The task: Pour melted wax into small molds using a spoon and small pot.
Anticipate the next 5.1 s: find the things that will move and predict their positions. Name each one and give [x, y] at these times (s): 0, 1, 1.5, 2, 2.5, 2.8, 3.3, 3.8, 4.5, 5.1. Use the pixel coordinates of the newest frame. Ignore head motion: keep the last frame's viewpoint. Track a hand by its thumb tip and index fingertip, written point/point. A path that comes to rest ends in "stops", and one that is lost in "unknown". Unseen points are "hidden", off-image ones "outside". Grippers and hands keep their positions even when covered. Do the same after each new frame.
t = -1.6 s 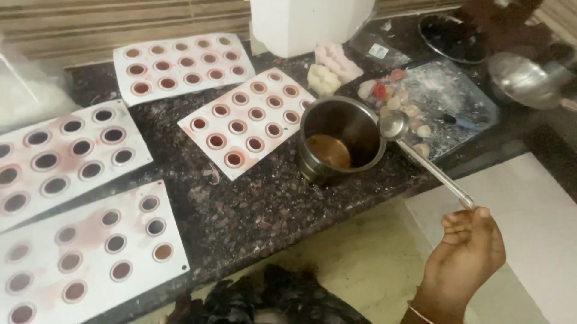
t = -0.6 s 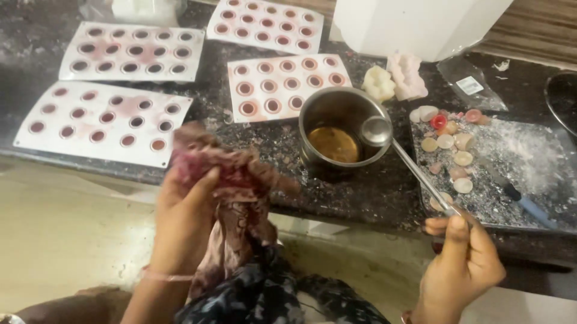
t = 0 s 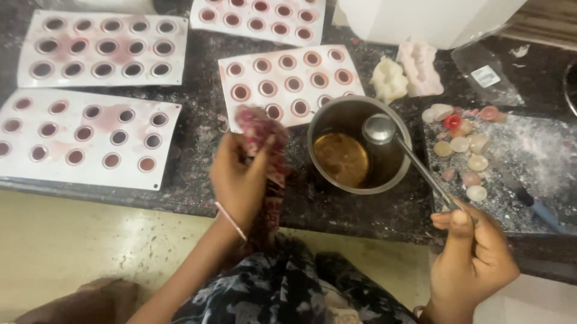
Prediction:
small steel pot: [359, 146] [348, 142] [346, 142] [350, 144] [390, 153] [394, 152] [389, 152] [400, 144] [417, 48] [403, 26]
long-handled metal spoon: [417, 166] [404, 147] [404, 151] [414, 149] [446, 158] [448, 159] [460, 155] [472, 137] [505, 57] [469, 22]
pink patterned cloth: [265, 167] [291, 169] [290, 180] [305, 185] [351, 194] [355, 194] [355, 199] [379, 189] [393, 108] [393, 70]
left hand: [266, 139]/[246, 149] [311, 142]/[266, 140] [311, 139]/[290, 133] [318, 146]/[305, 142] [364, 154]/[342, 143] [367, 158]/[345, 153] [360, 155]/[352, 148] [383, 142]/[376, 131] [416, 27]/[405, 17] [408, 14]/[395, 6]
right hand: [460, 212]/[452, 205] [433, 169]/[429, 160] [419, 168]/[416, 159] [429, 167]/[425, 158] [460, 170]/[457, 163] [462, 173]/[457, 165] [476, 181]/[473, 168] [490, 164]/[486, 152] [526, 72]/[524, 62] [486, 43]/[484, 34]

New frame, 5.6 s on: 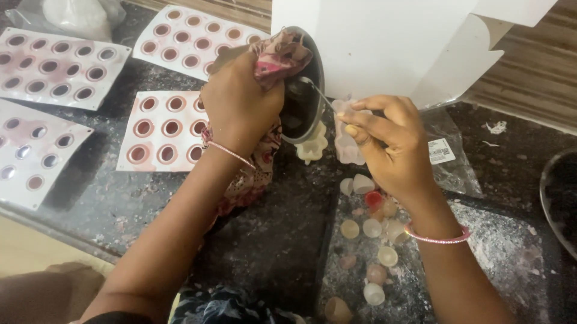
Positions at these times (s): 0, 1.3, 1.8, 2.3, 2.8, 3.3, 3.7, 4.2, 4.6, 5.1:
long-handled metal spoon: [325, 97] [329, 105] stops
left hand: [276, 77]/[259, 64] [278, 76]/[262, 71] [283, 81]/[267, 70] [283, 84]/[266, 80] [280, 85]/[263, 77] stops

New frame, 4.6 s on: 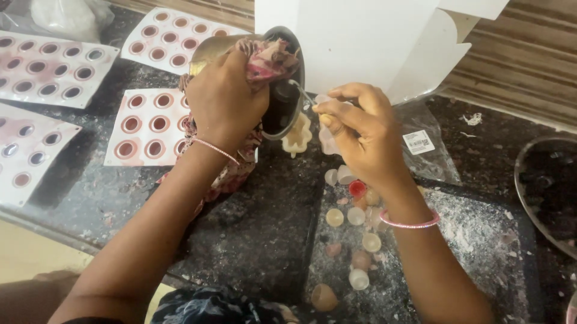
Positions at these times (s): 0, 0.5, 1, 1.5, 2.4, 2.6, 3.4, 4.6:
small steel pot: [266, 80] [266, 81] [263, 81] [264, 79] [263, 78] [263, 77] [263, 78] [240, 95]
long-handled metal spoon: [307, 96] [307, 94] [304, 96] [303, 96] [299, 97] [298, 98] [297, 95] [285, 126]
pink patterned cloth: [248, 128] [247, 129] [243, 132] [243, 133] [240, 135] [240, 133] [239, 132] [200, 158]
left hand: [261, 79]/[244, 69] [261, 79]/[245, 69] [259, 77]/[244, 72] [261, 77]/[244, 66] [265, 77]/[247, 64] [263, 76]/[246, 68] [261, 77]/[245, 65] [200, 78]/[180, 75]
right hand: [319, 119]/[318, 108] [321, 116]/[319, 106] [319, 117]/[318, 108] [318, 118]/[315, 110] [315, 117]/[309, 108] [311, 119]/[307, 110] [313, 115]/[308, 107] [322, 138]/[310, 131]

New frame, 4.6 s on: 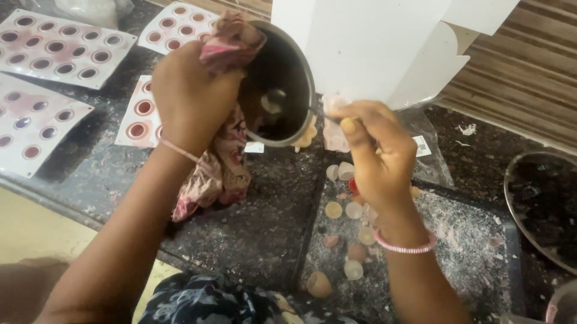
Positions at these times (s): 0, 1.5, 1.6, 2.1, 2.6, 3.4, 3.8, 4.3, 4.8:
small steel pot: [266, 86] [273, 185] [287, 167] [320, 99] [320, 70] [323, 64] [324, 61] stops
long-handled metal spoon: [311, 111] [307, 214] [324, 196] [380, 124] [378, 99] [385, 97] stops
pink patterned cloth: [224, 140] [227, 211] [240, 198] [289, 150] [296, 126] [295, 124] stops
left hand: [233, 67]/[216, 62] [241, 165]/[226, 160] [258, 145]/[242, 143] [314, 92]/[300, 70] [330, 70]/[317, 57] [334, 66]/[324, 55] stops
right hand: [344, 123]/[333, 117] [335, 224]/[325, 211] [360, 205]/[350, 192] [412, 146]/[405, 136] [415, 117]/[407, 113] [418, 114]/[410, 110] stops

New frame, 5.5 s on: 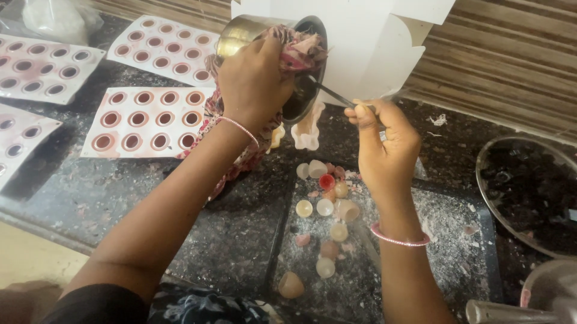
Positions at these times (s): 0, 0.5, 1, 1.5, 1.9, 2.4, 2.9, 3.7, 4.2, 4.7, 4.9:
small steel pot: [276, 62] [278, 62] [277, 62] [276, 61] [277, 62] [282, 65] [285, 67] [285, 67] [286, 70] [258, 96] [236, 142]
long-handled metal spoon: [333, 94] [333, 95] [331, 96] [332, 97] [332, 96] [333, 98] [334, 98] [334, 100] [334, 103] [283, 136] [252, 180]
pink patterned cloth: [253, 124] [254, 125] [254, 125] [254, 124] [254, 124] [257, 126] [259, 127] [258, 127] [253, 129] [219, 145] [188, 175]
left hand: [285, 68]/[274, 58] [287, 69]/[276, 57] [287, 69]/[276, 56] [287, 67]/[277, 52] [286, 68]/[277, 56] [290, 69]/[282, 58] [292, 72]/[285, 62] [300, 74]/[286, 64] [285, 67]/[277, 57] [228, 83]/[209, 78] [193, 121]/[180, 119]
right hand: [359, 107]/[354, 103] [358, 108]/[353, 102] [357, 110]/[352, 106] [358, 110]/[353, 106] [358, 109]/[353, 107] [357, 110]/[353, 108] [357, 110]/[353, 105] [357, 110]/[351, 108] [357, 112]/[352, 108] [311, 158]/[305, 152] [266, 202]/[270, 194]

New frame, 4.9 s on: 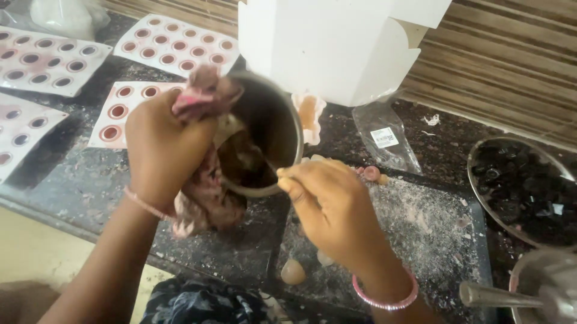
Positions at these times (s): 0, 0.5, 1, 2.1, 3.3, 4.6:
small steel pot: [251, 133] [240, 192] [228, 202] [207, 180] [206, 164] [204, 164]
long-handled metal spoon: [269, 164] [246, 221] [251, 206] [251, 192] [326, 101] [307, 80]
pink patterned cloth: [206, 162] [194, 226] [187, 222] [167, 205] [161, 193] [158, 192]
left hand: [213, 112]/[200, 111] [203, 178]/[192, 173] [204, 182]/[198, 174] [175, 159]/[178, 152] [169, 153]/[178, 137] [168, 157]/[175, 146]
right hand: [282, 184]/[284, 178] [252, 233]/[256, 225] [265, 211]/[269, 206] [299, 200]/[294, 198] [362, 93]/[355, 99] [334, 66]/[329, 77]

